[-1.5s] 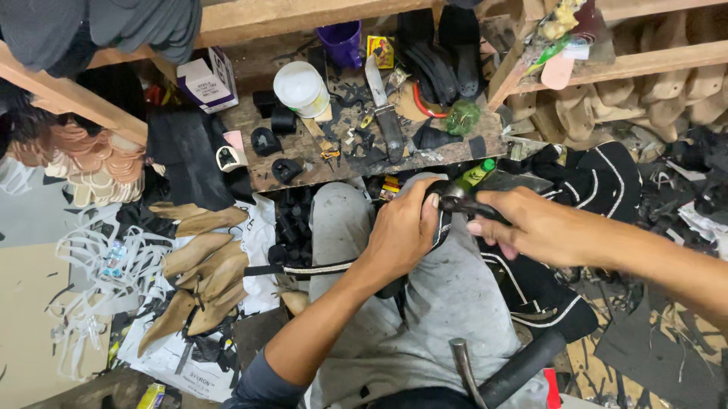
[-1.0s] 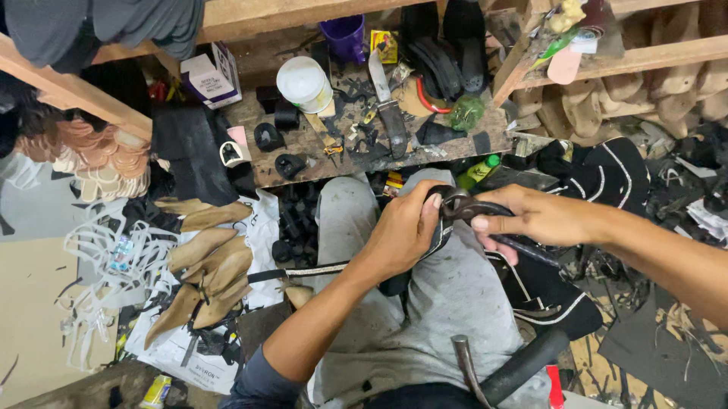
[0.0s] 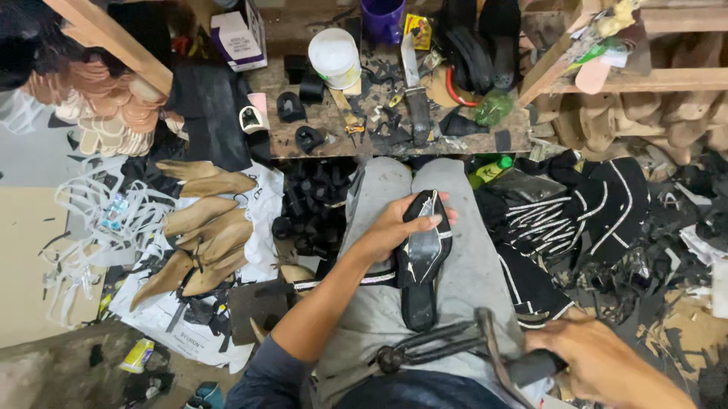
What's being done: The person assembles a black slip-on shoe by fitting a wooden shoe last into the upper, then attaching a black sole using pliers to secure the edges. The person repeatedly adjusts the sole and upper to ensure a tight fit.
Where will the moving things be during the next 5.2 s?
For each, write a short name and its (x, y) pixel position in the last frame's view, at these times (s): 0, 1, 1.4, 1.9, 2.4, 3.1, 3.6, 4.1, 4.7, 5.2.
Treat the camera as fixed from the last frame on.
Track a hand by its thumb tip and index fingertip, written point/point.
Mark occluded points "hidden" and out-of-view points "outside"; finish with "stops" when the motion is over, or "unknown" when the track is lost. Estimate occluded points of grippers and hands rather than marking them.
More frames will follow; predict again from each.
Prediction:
black shoe with rhinestone trim on a last: (422, 259) (419, 256) (418, 265) (425, 234) (411, 197) (401, 197) (331, 173) (378, 179) (446, 164) (457, 185)
black metal pliers: (425, 347) (425, 347) (425, 347) (425, 347) (425, 347) (425, 347) (425, 347) (425, 347) (426, 309) (492, 243)
metal hammer with black handle: (518, 370) (493, 213) (452, 221) (489, 361) (509, 360) stops
left hand: (438, 220)/(448, 202) (431, 218)/(437, 200) (430, 220)/(434, 202) (431, 229)/(423, 190) (426, 207)/(416, 158) (418, 202)/(391, 148) (335, 160)/(320, 130) (386, 173)/(359, 123) (449, 150)/(437, 107) (445, 175)/(458, 141)
right hand: (547, 370)/(518, 335) (463, 212)/(463, 214) (442, 232)/(444, 213) (487, 367)/(501, 339) (424, 190)/(438, 159) (425, 176)/(422, 152) (350, 167)/(364, 165) (403, 163)/(405, 141) (435, 316)/(437, 297) (486, 273)/(496, 273)

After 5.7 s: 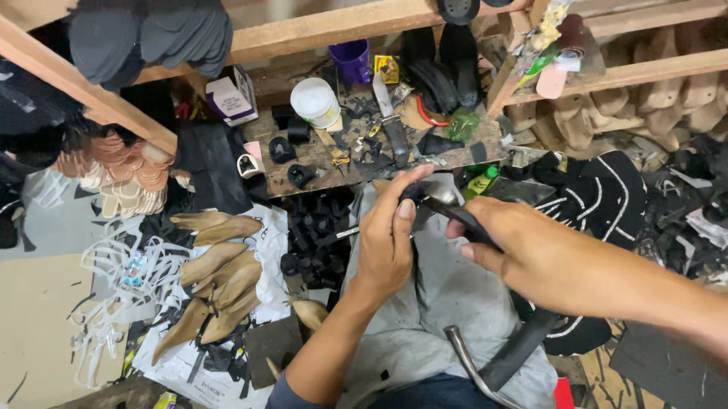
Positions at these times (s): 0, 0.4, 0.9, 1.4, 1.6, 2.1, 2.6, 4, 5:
black shoe with rhinestone trim on a last: (421, 209) (393, 194) (390, 191) (402, 196) (410, 201) (408, 196) (395, 206) (394, 216) (397, 269)
black metal pliers: (461, 216) (429, 202) (423, 203) (441, 193) (428, 187) (440, 237) (424, 222) (423, 239) (407, 356)
left hand: (407, 200)/(421, 172) (377, 180)/(392, 154) (375, 176)/(393, 149) (381, 182)/(360, 116) (403, 194)/(374, 132) (397, 197)/(365, 134) (383, 202)/(358, 136) (394, 214)/(388, 144) (407, 239)/(421, 206)
right hand: (468, 255)/(458, 227) (424, 224)/(422, 202) (423, 215)/(437, 198) (414, 216)/(428, 194) (413, 198)/(429, 178) (437, 262)/(426, 256) (422, 238)/(433, 218) (418, 252)/(431, 241) (530, 359)/(502, 320)

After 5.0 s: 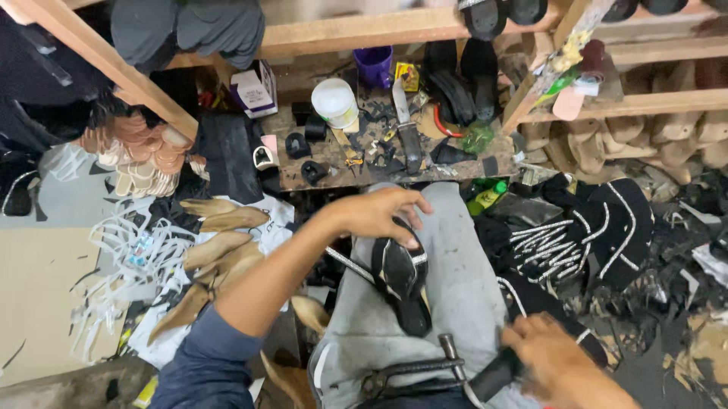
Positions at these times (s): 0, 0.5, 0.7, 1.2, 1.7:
black shoe with rhinestone trim on a last: (402, 273) (423, 262) (419, 264) (419, 272) (419, 272)
metal hammer with black handle: (489, 381) (609, 240) (489, 244) (440, 224) (455, 266)
left hand: (415, 244)/(431, 213) (406, 193)/(439, 219) (400, 195)/(425, 217) stops
right hand: (524, 375)/(499, 334) (546, 282)/(555, 263) (458, 237)/(472, 235) (441, 245)/(453, 237) (454, 281)/(466, 259)

